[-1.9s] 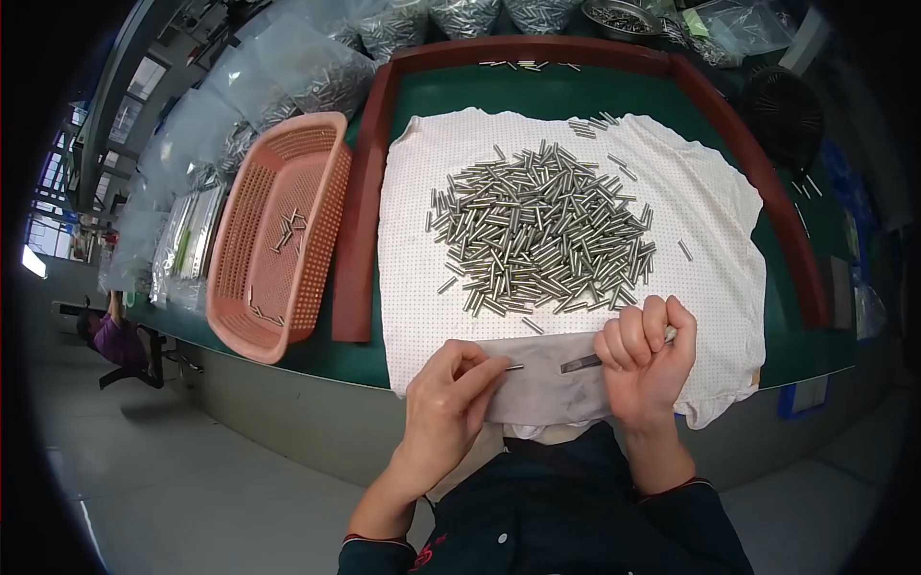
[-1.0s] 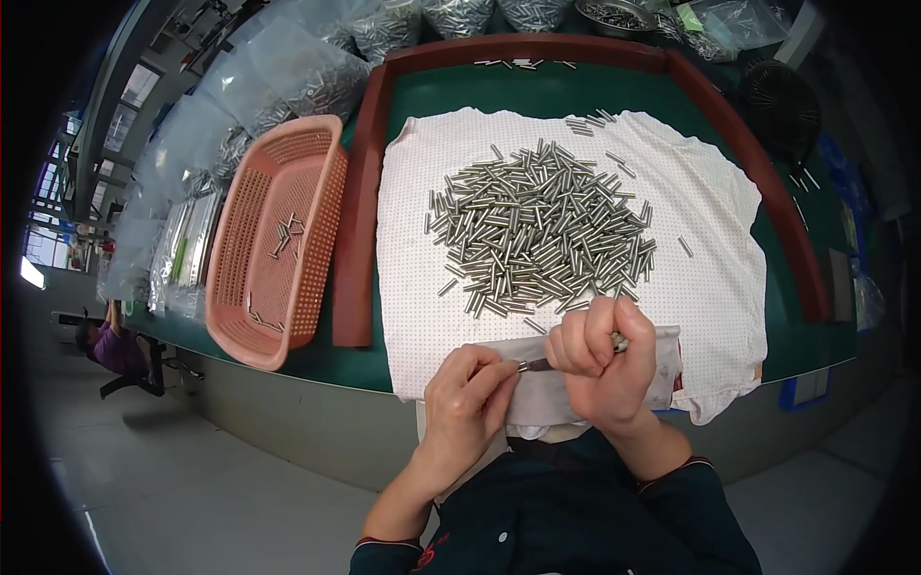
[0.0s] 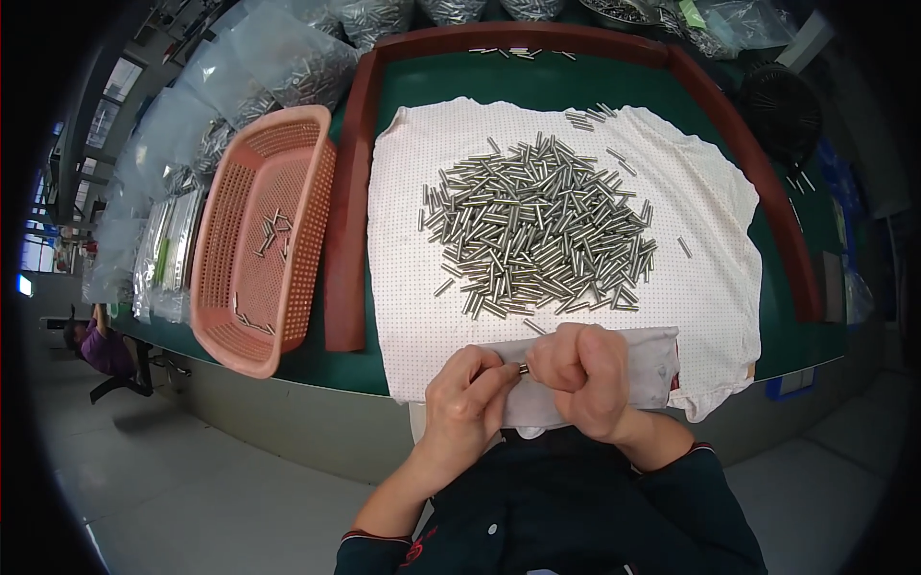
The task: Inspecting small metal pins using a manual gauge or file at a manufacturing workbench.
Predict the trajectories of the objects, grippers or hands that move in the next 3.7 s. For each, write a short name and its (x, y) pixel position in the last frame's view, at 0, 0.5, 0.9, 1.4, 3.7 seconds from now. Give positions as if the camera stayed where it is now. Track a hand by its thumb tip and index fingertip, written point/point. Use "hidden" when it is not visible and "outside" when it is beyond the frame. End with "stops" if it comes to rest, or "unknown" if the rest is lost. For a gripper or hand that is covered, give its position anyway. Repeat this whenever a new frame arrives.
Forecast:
flat metal gauge tool: (572, 361) (574, 360) (593, 360) (617, 361) (625, 344)
small bunch of metal pins: (520, 371) (520, 370) (518, 372) (518, 368) (229, 336)
left hand: (505, 383)/(511, 370) (503, 381)/(510, 368) (504, 383)/(509, 370) (505, 381)/(506, 371) (234, 314)/(216, 304)
right hand: (594, 327)/(579, 384) (622, 306)/(603, 366) (584, 327)/(568, 384) (661, 315)/(638, 369) (674, 283)/(668, 330)

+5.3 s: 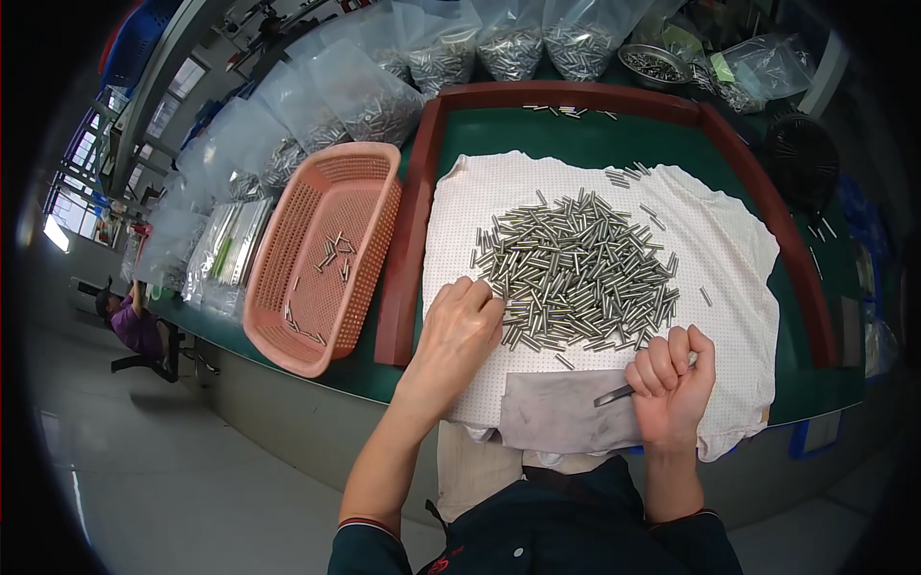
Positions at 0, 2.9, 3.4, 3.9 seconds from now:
left hand: (490, 322)/(493, 308) (443, 317)/(440, 302) (491, 309)/(493, 297) (492, 308)/(495, 299)

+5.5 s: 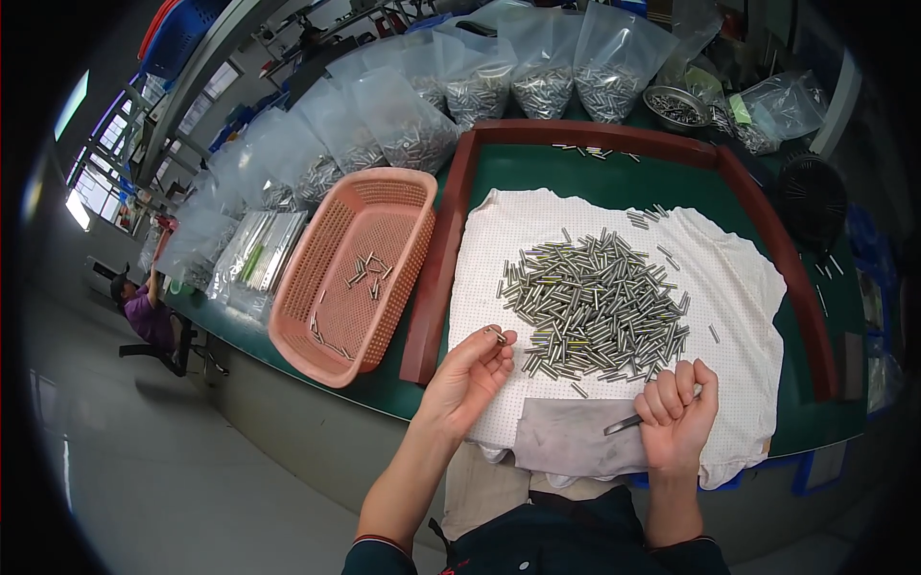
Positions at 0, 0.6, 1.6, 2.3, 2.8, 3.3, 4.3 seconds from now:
flat metal gauge tool: hidden (649, 411) (622, 412) (613, 417) (627, 415) hidden hidden
small bunch of metal pins: (499, 338) (570, 423) (569, 427) (573, 426) (573, 427) (567, 407) (326, 332)
left hand: (486, 337)/(494, 333) (547, 447)/(571, 432) (556, 437)/(557, 425) (558, 436)/(560, 427) (557, 436)/(560, 426) (560, 417)/(556, 409) (344, 329)/(335, 313)

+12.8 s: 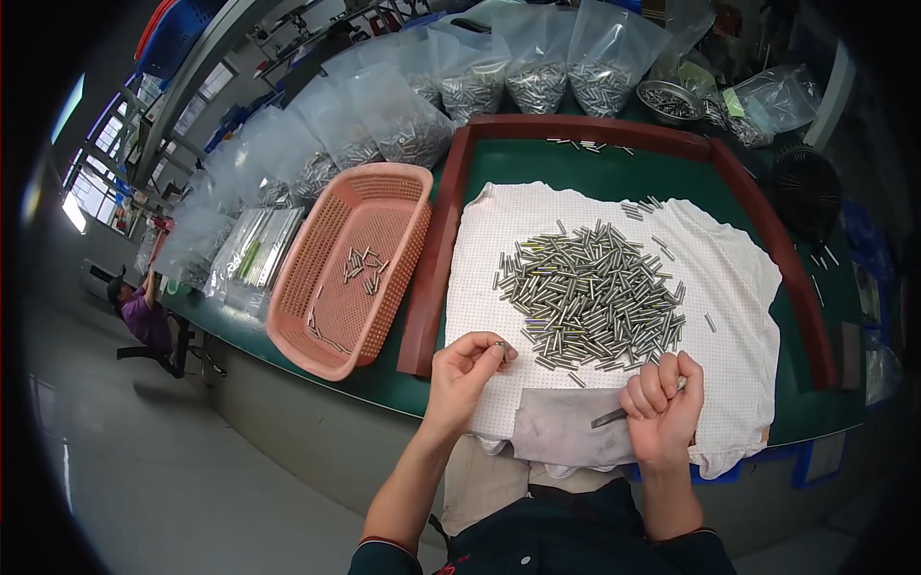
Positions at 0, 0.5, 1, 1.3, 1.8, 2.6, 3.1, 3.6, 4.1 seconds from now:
small bunch of metal pins: (504, 349) (476, 338) hidden hidden hidden hidden hidden hidden hidden
small bunch of metal pins: hidden hidden hidden hidden hidden (545, 338) (533, 351) (561, 421) (575, 418)
left hand: (494, 350)/(502, 348) (466, 338)/(474, 340) (306, 317)/(296, 317) (458, 339)/(457, 328) (517, 349)/(516, 340) (537, 341)/(539, 332) (528, 355)/(526, 345) (551, 434)/(556, 416) (561, 429)/(566, 417)

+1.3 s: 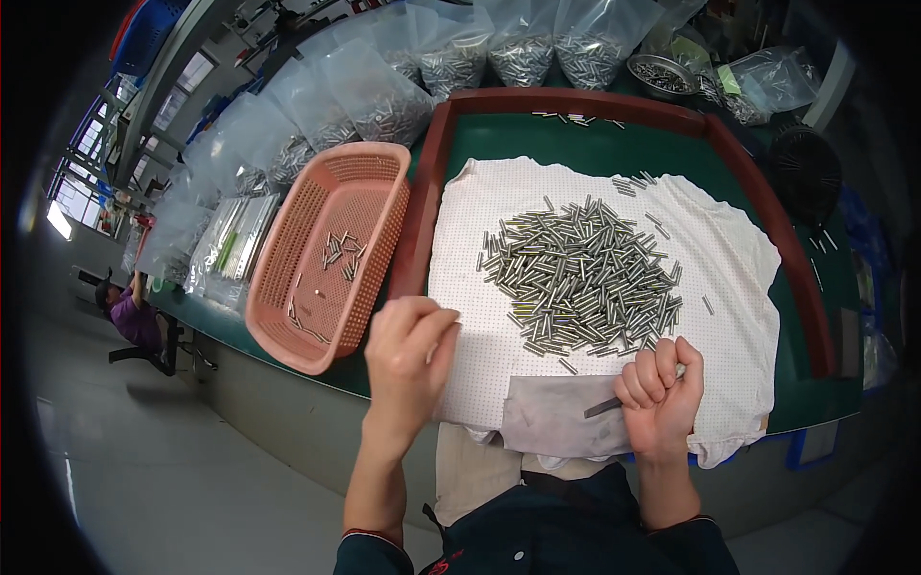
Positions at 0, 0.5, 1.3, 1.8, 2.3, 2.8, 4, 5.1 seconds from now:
small bunch of metal pins: hidden hidden (531, 322) (519, 337) (551, 410) (566, 407) stops
left hand: (438, 326)/(436, 315) (502, 335)/(501, 325) (523, 326)/(525, 316) (513, 341)/(512, 331) (541, 424)/(545, 406) (551, 418)/(556, 406) stops

